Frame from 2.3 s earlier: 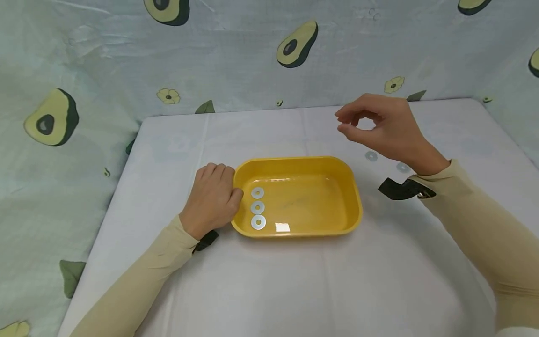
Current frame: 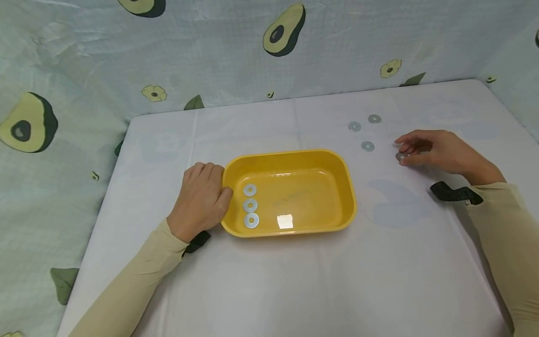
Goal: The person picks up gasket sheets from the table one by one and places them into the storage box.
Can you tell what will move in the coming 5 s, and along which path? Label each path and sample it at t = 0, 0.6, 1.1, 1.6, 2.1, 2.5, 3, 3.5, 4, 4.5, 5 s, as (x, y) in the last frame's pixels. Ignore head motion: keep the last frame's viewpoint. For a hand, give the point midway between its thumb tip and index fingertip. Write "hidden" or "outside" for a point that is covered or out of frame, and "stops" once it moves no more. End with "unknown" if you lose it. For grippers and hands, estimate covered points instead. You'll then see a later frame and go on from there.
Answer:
silver metal ring gasket: (402, 156) (401, 158) (399, 161) (398, 162) (398, 163) (398, 164) (388, 159) (365, 157) (330, 158) (293, 166) (266, 176)
right hand: (395, 153) (393, 158) (393, 161) (391, 162) (391, 164) (391, 167) (382, 160) (360, 161) (327, 162) (291, 170) (264, 180)

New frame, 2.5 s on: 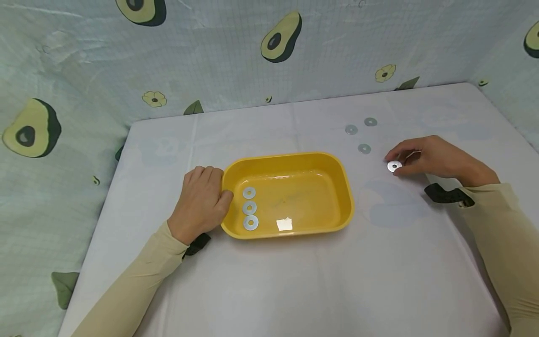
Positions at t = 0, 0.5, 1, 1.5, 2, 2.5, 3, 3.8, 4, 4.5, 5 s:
silver metal ring gasket: (394, 166) (384, 161) (361, 159) (327, 159) (291, 167) (265, 177) (255, 189) (256, 199) (258, 201) (263, 214) (263, 221)
right hand: (387, 168) (378, 162) (356, 162) (324, 164) (289, 172) (262, 182) (251, 191) (252, 201) (253, 204) (256, 217) (258, 221)

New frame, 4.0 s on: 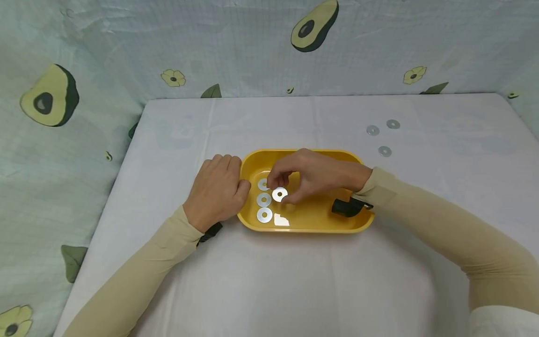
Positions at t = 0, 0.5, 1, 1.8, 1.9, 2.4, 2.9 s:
silver metal ring gasket: (280, 195) (282, 209) (281, 216) stops
right hand: (273, 197) (274, 211) (275, 215) (291, 179) (300, 174) (340, 144) (367, 121)

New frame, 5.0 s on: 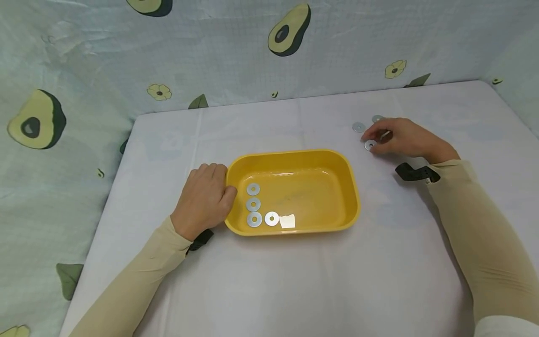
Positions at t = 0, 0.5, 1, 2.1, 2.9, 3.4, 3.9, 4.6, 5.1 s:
silver metal ring gasket: (371, 145) (369, 146) (370, 147) (369, 148) (368, 145) (366, 141) (358, 135) (343, 136) (313, 144)
right hand: (364, 145) (364, 148) (363, 149) (362, 150) (363, 148) (360, 140) (353, 137) (341, 137) (311, 146)

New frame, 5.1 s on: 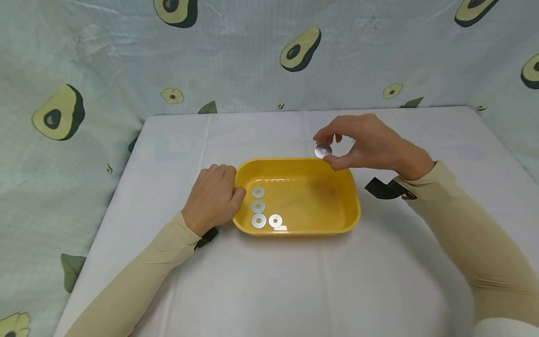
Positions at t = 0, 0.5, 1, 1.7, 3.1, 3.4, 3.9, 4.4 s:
silver metal ring gasket: (323, 151) (297, 165) (282, 181) (274, 193) (274, 206) stops
right hand: (320, 153) (295, 168) (277, 181) (269, 192) (267, 203) (278, 174) (322, 129) (341, 121)

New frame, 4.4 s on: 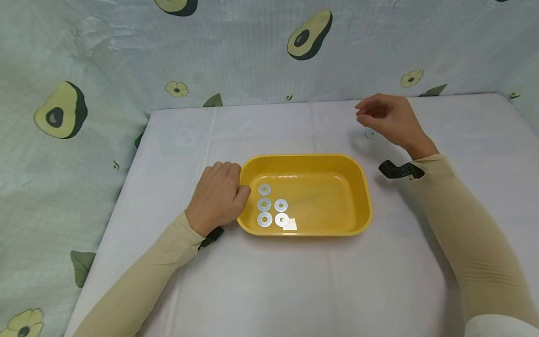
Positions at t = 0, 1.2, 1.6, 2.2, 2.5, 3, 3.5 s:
silver metal ring gasket: (371, 134) (372, 132) (371, 132) (374, 134) (371, 134) (364, 123) (342, 129)
right hand: (353, 114) (364, 130) (364, 133) (366, 137) (364, 133) (357, 124) (339, 130)

